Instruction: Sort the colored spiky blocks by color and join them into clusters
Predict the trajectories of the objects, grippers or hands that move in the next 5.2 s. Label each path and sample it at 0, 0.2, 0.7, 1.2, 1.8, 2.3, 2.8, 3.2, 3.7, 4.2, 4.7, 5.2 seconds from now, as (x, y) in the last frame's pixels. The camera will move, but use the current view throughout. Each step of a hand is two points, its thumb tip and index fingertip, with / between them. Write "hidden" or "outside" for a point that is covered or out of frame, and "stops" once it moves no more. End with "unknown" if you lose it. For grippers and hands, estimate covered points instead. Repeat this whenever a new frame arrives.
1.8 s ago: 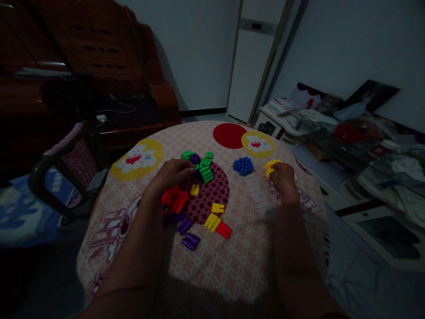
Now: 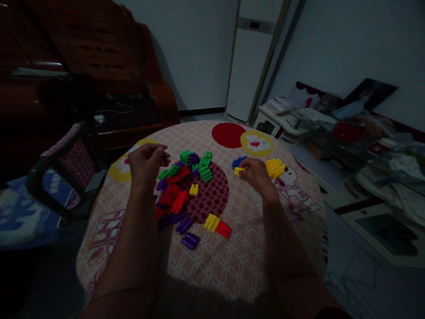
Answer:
yellow block: (238, 171) (265, 164) (265, 167) hidden hidden hidden hidden hidden hidden hidden hidden hidden
yellow block: (194, 190) (194, 190) (194, 190) (194, 190) (193, 192) (240, 171) hidden hidden hidden hidden hidden hidden
yellow block: (212, 222) (212, 222) (212, 222) (212, 222) (212, 222) (212, 222) (212, 222) (212, 222) (212, 222) (210, 223) (231, 183) (290, 174)
left hand: (164, 150)/(165, 149) (166, 149)/(167, 149) (164, 149)/(165, 149) (167, 151)/(169, 150) (171, 152)/(172, 151) (171, 152)/(173, 151) (172, 152)/(173, 151) (172, 152)/(173, 151) (171, 152)/(172, 151) (168, 151)/(169, 150) (170, 152)/(172, 151) (173, 152)/(174, 152)
right hand: (241, 172)/(238, 170) (267, 163)/(264, 160) (269, 164)/(266, 163) (243, 162)/(243, 165) (190, 192)/(194, 189) (244, 167)/(244, 172) (287, 172)/(288, 174) (283, 172)/(284, 173) (288, 169)/(286, 171) (211, 232)/(209, 223) (233, 190)/(227, 182) (291, 172)/(291, 171)

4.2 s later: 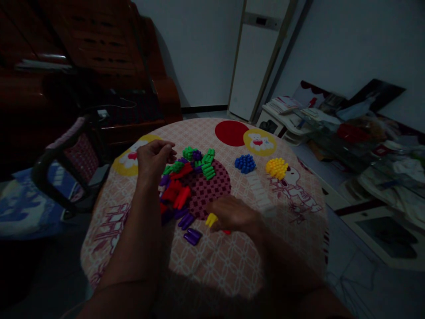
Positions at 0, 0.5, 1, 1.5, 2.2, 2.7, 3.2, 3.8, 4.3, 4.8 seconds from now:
yellow block: (211, 220) (234, 181) (292, 173) hidden hidden hidden hidden hidden hidden hidden
green block: hidden hidden hidden hidden hidden hidden hidden hidden (210, 174) (244, 185)
left hand: (171, 147)/(173, 146) (173, 147)/(175, 147) (176, 148)/(178, 148) (177, 149)/(179, 148) (167, 148)/(169, 148) (166, 146)/(168, 145) (188, 152)/(190, 151) (192, 165)/(196, 163) (185, 164)/(188, 162) (212, 178)/(214, 167)
right hand: (212, 229)/(211, 219) (235, 187)/(229, 180) (294, 171)/(293, 170) (292, 172)/(286, 172) (283, 165)/(280, 159) (237, 183)/(232, 185) (294, 176)/(295, 169) (251, 173)/(248, 167) (212, 179)/(211, 170) (247, 183)/(246, 175)

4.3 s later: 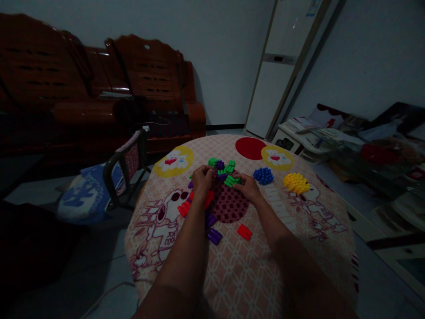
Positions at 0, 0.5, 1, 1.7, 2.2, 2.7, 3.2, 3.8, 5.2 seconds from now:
green block: (231, 182) (263, 195) (269, 189) (319, 204) (312, 202) (312, 201) hidden hidden hidden
green block: hidden (233, 181) (235, 184) (295, 198) (307, 201) (306, 200) hidden hidden hidden
left hand: (211, 171)/(214, 170) (232, 186)/(235, 176) (234, 190)/(235, 182) (298, 208)/(296, 195) (315, 208)/(309, 202) (315, 208)/(309, 205) (251, 155)/(247, 147) (233, 174)/(232, 170) (208, 174)/(206, 172)
right hand: (233, 187)/(232, 178) (265, 193)/(264, 186) (267, 191)/(266, 185) (320, 204)/(317, 199) (315, 196)/(311, 201) (316, 193)/(312, 202) (329, 197)/(318, 200) (325, 197)/(316, 199) unknown

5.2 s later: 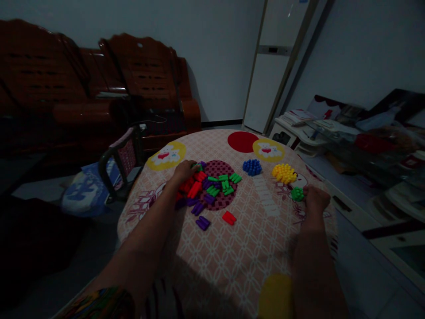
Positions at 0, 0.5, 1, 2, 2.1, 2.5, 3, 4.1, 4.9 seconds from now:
green block: (196, 167) (223, 159) (286, 190) hidden hidden hidden hidden hidden hidden
green block: (235, 178) (235, 178) (235, 178) (235, 178) (237, 177) (244, 174) (287, 187) hidden hidden
green block: hidden hidden hidden hidden hidden hidden hidden (226, 178) (278, 189)
left hand: (198, 167)/(196, 165) (224, 162)/(223, 163) (286, 192)/(286, 187) (262, 181)/(262, 175) (246, 176)/(246, 170) (240, 177)/(240, 174) (283, 187)/(283, 185) (227, 181)/(227, 176) (272, 188)/(275, 188)

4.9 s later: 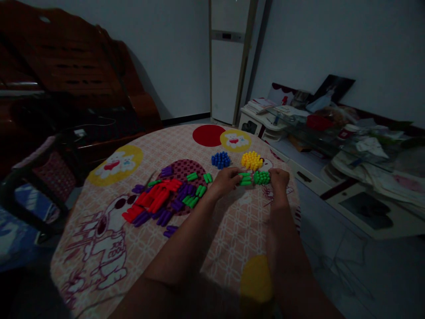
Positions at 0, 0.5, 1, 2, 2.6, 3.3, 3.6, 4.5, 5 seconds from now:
green block: (246, 179) (266, 187) (262, 189) hidden hidden hidden hidden hidden hidden
green block: (190, 201) (190, 201) (190, 201) (190, 201) hidden hidden (244, 168) (264, 170) hidden
left hand: (241, 178)/(244, 178) (259, 189)/(262, 185) (255, 193)/(257, 189) (242, 184)/(242, 180) (192, 200)/(191, 196) (203, 190)/(205, 187) (240, 169)/(242, 165) (262, 167)/(263, 167) (252, 172)/(254, 170)

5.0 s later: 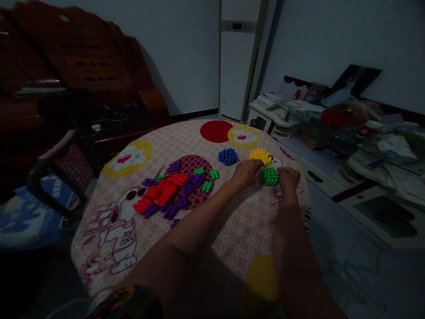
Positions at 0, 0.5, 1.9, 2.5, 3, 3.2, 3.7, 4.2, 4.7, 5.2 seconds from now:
green block: (214, 175) (214, 175) (214, 175) (218, 174) (220, 173) (228, 173) (264, 177) hidden hidden hidden
green block: (199, 171) (199, 171) (199, 171) (199, 171) (199, 171) (199, 171) (199, 171) (199, 171) (202, 171) (241, 168)
left hand: (260, 170)/(262, 168) (211, 189)/(211, 184) (253, 177)/(257, 166) (215, 176)/(217, 175) (220, 177)/(219, 173) (229, 176)/(226, 174) (264, 184)/(262, 179) (250, 176)/(250, 169) (200, 169)/(196, 169) (238, 168)/(241, 165)

